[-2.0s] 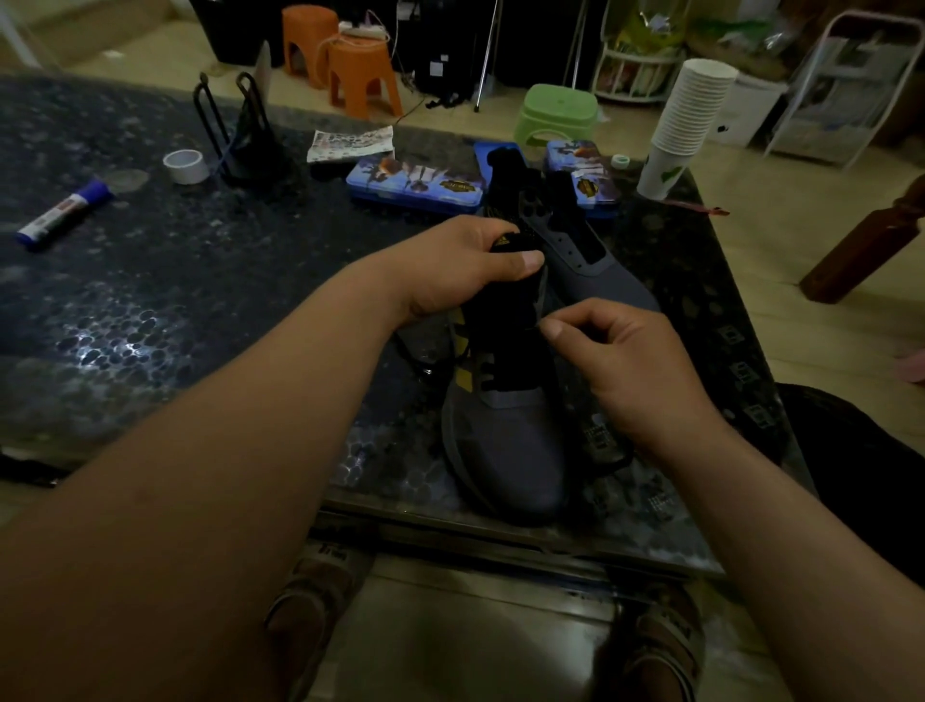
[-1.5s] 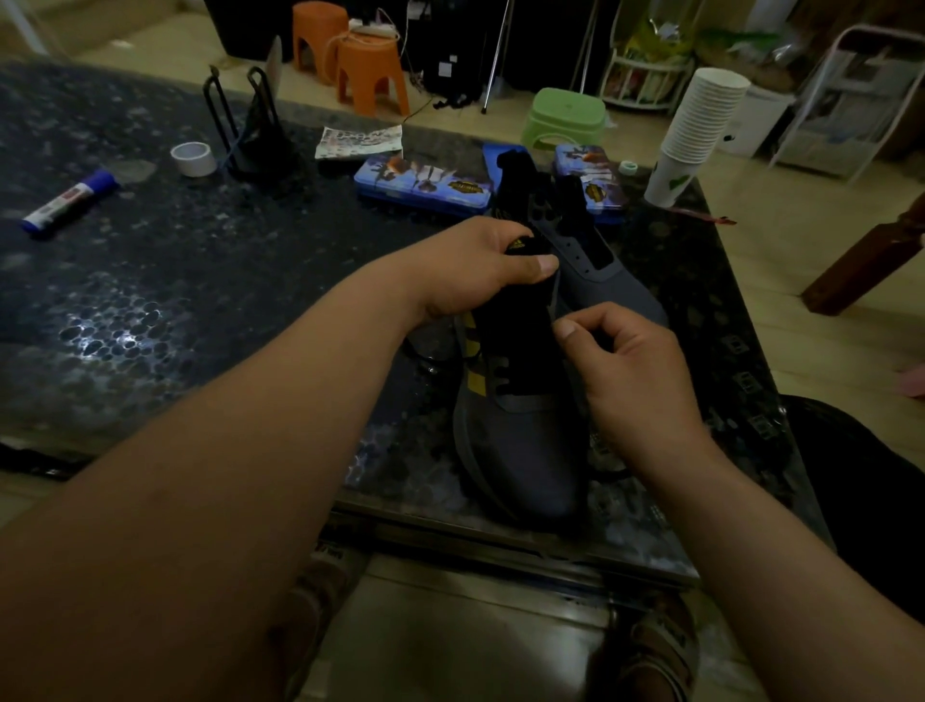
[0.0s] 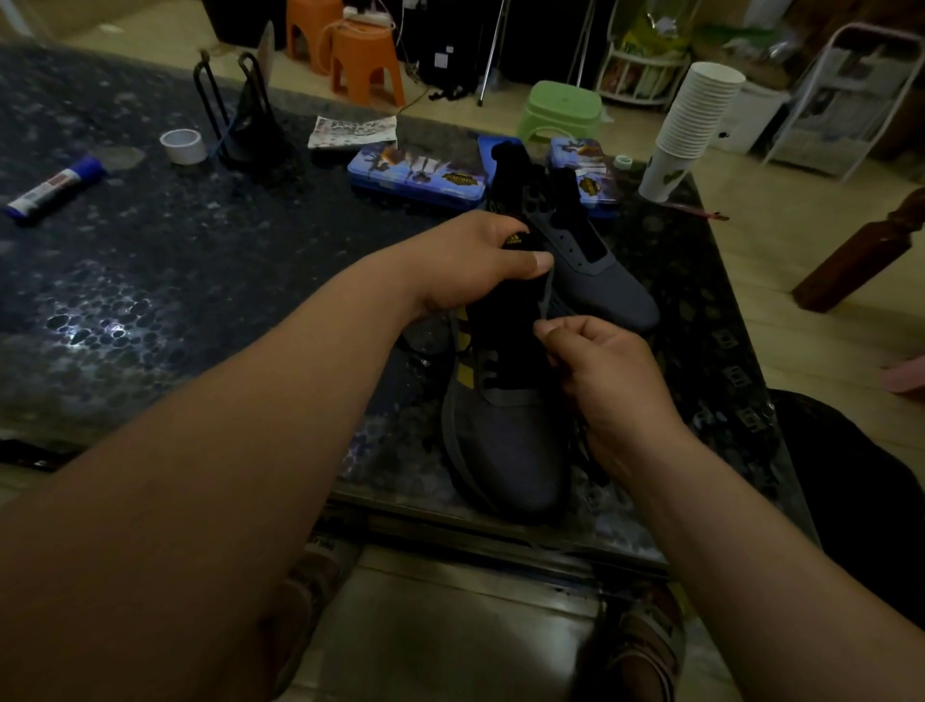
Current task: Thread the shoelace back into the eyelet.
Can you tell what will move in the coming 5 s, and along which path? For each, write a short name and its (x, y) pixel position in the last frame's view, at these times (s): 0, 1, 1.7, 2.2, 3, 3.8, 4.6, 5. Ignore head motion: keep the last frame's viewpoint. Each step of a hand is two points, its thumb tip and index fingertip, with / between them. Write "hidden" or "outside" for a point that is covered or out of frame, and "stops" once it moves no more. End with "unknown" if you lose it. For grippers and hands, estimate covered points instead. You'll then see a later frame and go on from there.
black shoelace: (513, 355) (507, 354) (512, 347) (511, 347) (499, 347) (503, 352) (563, 341) (509, 346)
left hand: (550, 257)/(552, 262) (537, 236)/(523, 236) (491, 314)/(483, 321) (459, 322)/(442, 337) (444, 317)/(419, 338) (504, 322)/(474, 353) (550, 321)/(513, 375) (402, 252)/(388, 359)
right hand: (536, 325)/(530, 339) (522, 330)/(516, 337) (532, 330)/(530, 339) (580, 300)/(578, 281) (512, 385)/(534, 375) (476, 360)/(478, 326) (695, 277)/(649, 323) (632, 305)/(592, 340)

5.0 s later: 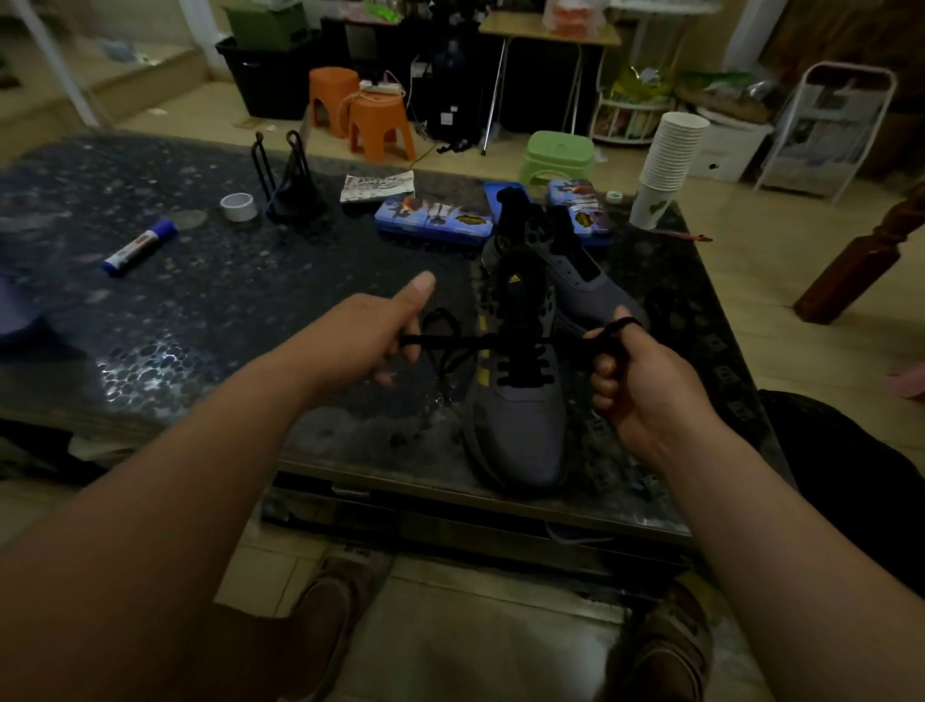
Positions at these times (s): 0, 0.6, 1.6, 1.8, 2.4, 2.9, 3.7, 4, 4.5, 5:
left hand: (431, 275)/(422, 361) (515, 307)/(505, 271) (503, 347)/(501, 345) (497, 332)/(499, 337) (485, 335)/(487, 347) (489, 334)/(489, 349) (498, 334)/(497, 344) (497, 332)/(490, 337) (492, 330)/(486, 338) (489, 331)/(491, 342)
right hand: (616, 310)/(586, 339) (525, 276)/(488, 283) (510, 309)/(533, 311) (524, 286)/(528, 299) (523, 280)/(517, 283) (523, 280)/(518, 287) stops

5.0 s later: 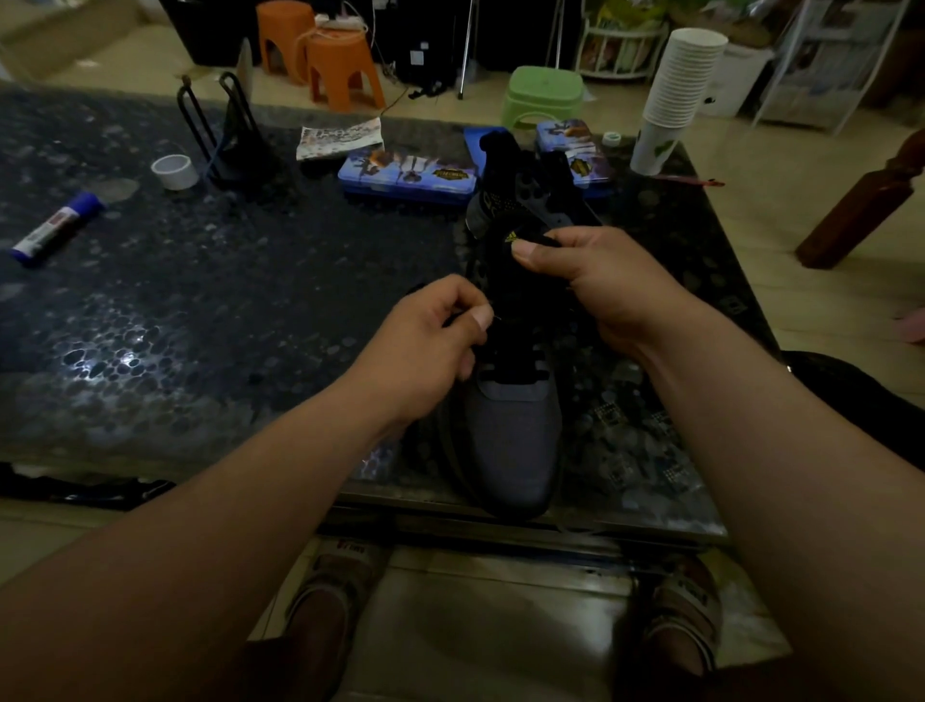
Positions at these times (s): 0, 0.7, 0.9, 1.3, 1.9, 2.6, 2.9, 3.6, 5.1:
left hand: (483, 315)/(486, 328) (493, 332)/(487, 334) (488, 323)/(485, 330) (488, 325)/(486, 330) (500, 326)/(506, 331) (506, 331)/(511, 335) (501, 332)/(508, 338) stops
right hand: (516, 250)/(510, 261) (513, 253)/(508, 264) (513, 251)/(507, 265) (513, 251)/(507, 265) (499, 252)/(501, 271) (544, 338)/(536, 318) (535, 327)/(533, 325) (531, 329)/(528, 338) (535, 327)/(533, 340)

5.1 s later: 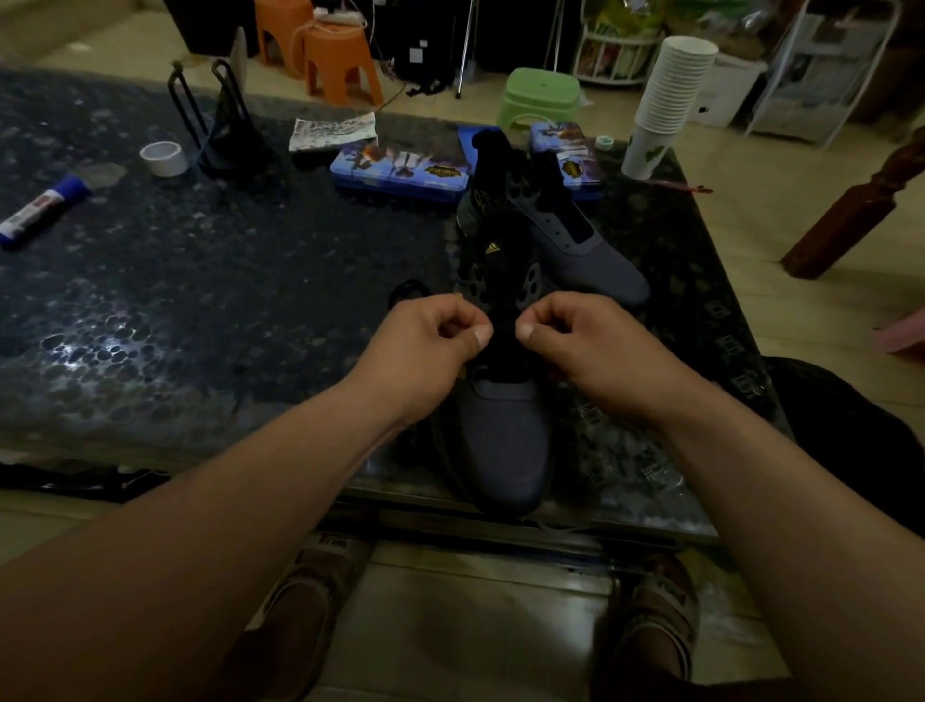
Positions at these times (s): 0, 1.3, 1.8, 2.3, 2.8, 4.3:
black shoelace: (503, 350) (508, 354) (506, 351) (504, 349) (500, 349) (477, 349)
left hand: (482, 329)/(489, 335) (492, 329)/(500, 332) (490, 333)/(498, 331) (492, 333)/(498, 324) (484, 321)/(490, 337) (454, 343)/(445, 347)
right hand: (519, 324)/(517, 337) (521, 335)/(520, 331) (520, 312)/(531, 323) (525, 329)/(521, 325) (514, 325)/(521, 314) (505, 345)/(513, 319)

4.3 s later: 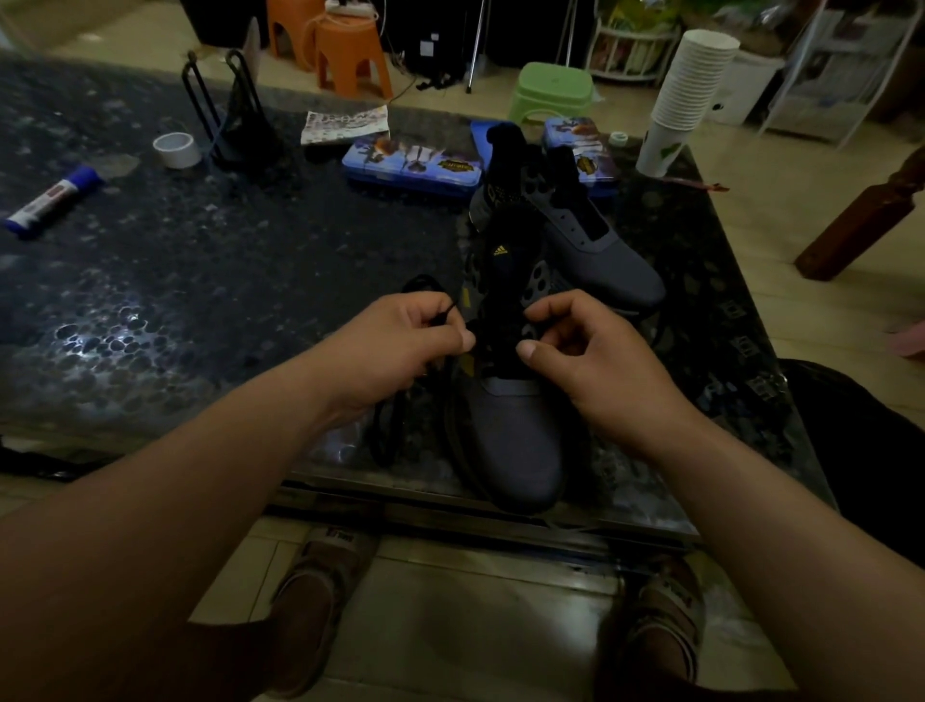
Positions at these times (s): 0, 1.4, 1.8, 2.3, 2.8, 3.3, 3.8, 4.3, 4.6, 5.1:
black shoelace: (491, 346) (499, 341) (491, 345) (516, 347) (509, 344) (511, 349) stops
left hand: (468, 339)/(459, 343) (443, 313)/(431, 314) (443, 300)/(431, 316) (497, 305)/(486, 325) (470, 302)/(457, 314) (482, 314)/(469, 327) (479, 330)/(468, 344) (470, 311)/(477, 314) (478, 315)/(483, 320) (490, 321)/(493, 333)
right hand: (520, 342)/(528, 316) (532, 358)/(538, 342) (520, 352)/(523, 332) (515, 254)/(520, 229) (515, 266)/(525, 245) (524, 263)/(539, 290) (534, 236)/(525, 263) (531, 237)/(521, 265) (531, 240)/(519, 263) (528, 240)/(527, 268)

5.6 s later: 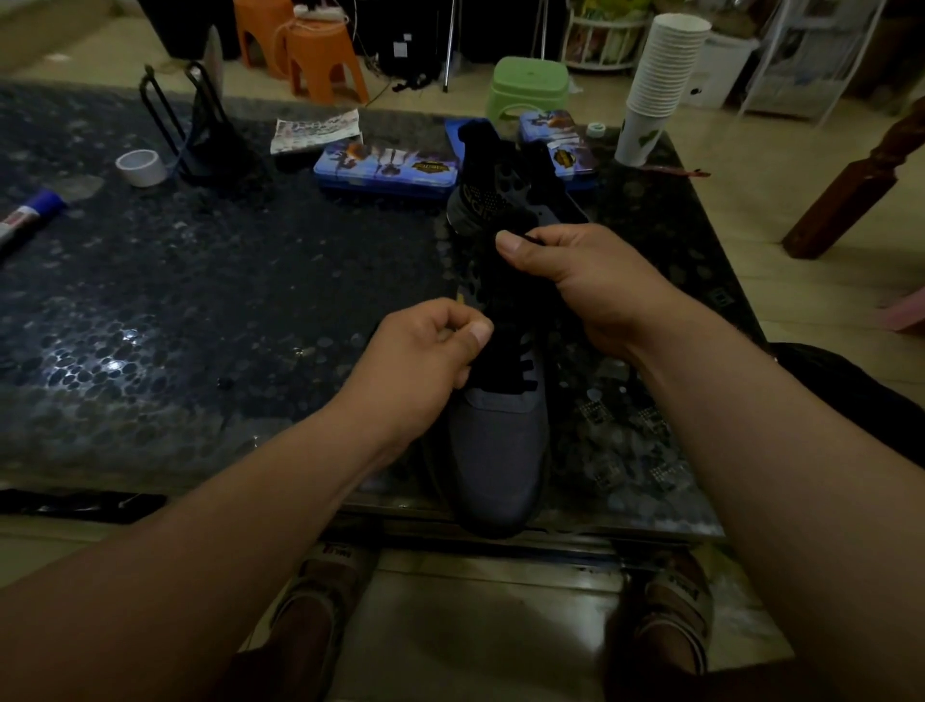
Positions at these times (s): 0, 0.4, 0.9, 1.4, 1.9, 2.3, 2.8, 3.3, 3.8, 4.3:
left hand: (479, 323)/(487, 337) (483, 323)/(485, 340) (504, 332)/(505, 335) (500, 333)/(509, 336) (496, 324)/(503, 335) (492, 329)/(494, 337) (485, 331)/(493, 338) (485, 323)/(476, 341) (419, 253)/(411, 223) (483, 398)/(454, 379)
right hand: (499, 238)/(497, 270) (496, 241)/(492, 269) (498, 229)/(493, 254) (527, 332)/(527, 330) (518, 325)/(525, 334) (502, 331)/(518, 340) (523, 337)/(523, 335) (542, 315)/(538, 318) (553, 333)/(560, 366) (646, 258)/(643, 286)

